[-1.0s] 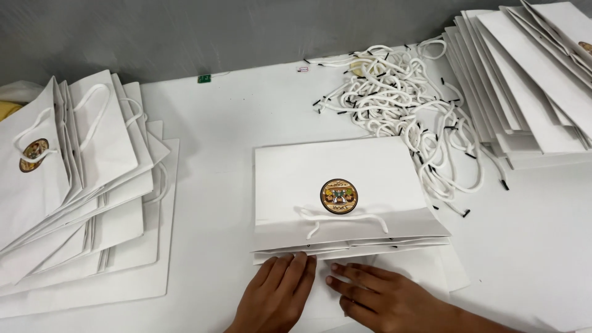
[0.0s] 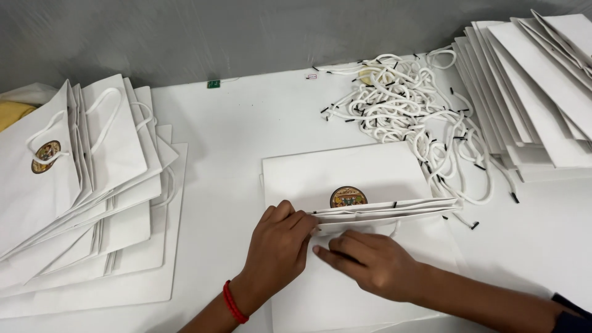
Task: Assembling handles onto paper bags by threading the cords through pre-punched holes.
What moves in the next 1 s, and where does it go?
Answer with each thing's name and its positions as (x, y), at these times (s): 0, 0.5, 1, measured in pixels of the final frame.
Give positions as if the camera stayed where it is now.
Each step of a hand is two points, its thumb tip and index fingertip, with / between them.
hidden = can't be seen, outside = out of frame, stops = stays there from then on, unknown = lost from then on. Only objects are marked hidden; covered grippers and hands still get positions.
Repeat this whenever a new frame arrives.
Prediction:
white cord handle with black tips: (394, 231) (393, 235) (362, 279)
right hand: (336, 261)/(321, 250) (331, 244)/(324, 230) (322, 238)/(330, 228)

